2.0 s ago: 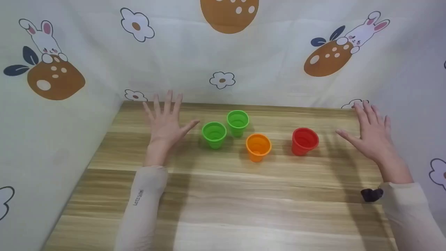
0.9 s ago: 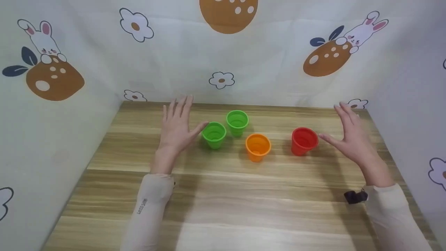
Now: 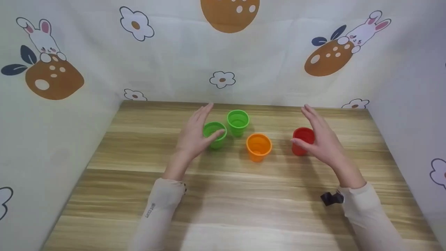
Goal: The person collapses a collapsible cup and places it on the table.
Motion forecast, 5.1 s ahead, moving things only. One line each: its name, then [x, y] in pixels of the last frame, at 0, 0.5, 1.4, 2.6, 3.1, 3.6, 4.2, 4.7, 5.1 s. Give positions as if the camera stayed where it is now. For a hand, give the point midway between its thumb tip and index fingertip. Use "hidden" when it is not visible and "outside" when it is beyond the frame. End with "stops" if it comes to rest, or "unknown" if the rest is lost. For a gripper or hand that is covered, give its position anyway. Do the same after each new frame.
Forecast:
left hand: [216, 119] [225, 125] [233, 133] [246, 143] [249, 145] [249, 144] [250, 143] [251, 146] [250, 148]
right hand: [293, 126] [281, 131] [270, 141] [264, 148] [263, 148] [262, 148] [264, 146] stops

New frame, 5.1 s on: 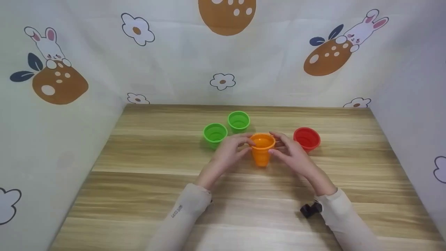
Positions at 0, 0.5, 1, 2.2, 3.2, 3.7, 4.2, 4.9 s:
orange collapsible cup: [262, 149] [261, 153] [261, 157] [260, 161] [259, 156] [259, 154] [263, 152] [261, 151]
right hand: [266, 144] [263, 150] [263, 153] [263, 156] [263, 154] [263, 154] [266, 150] [265, 149]

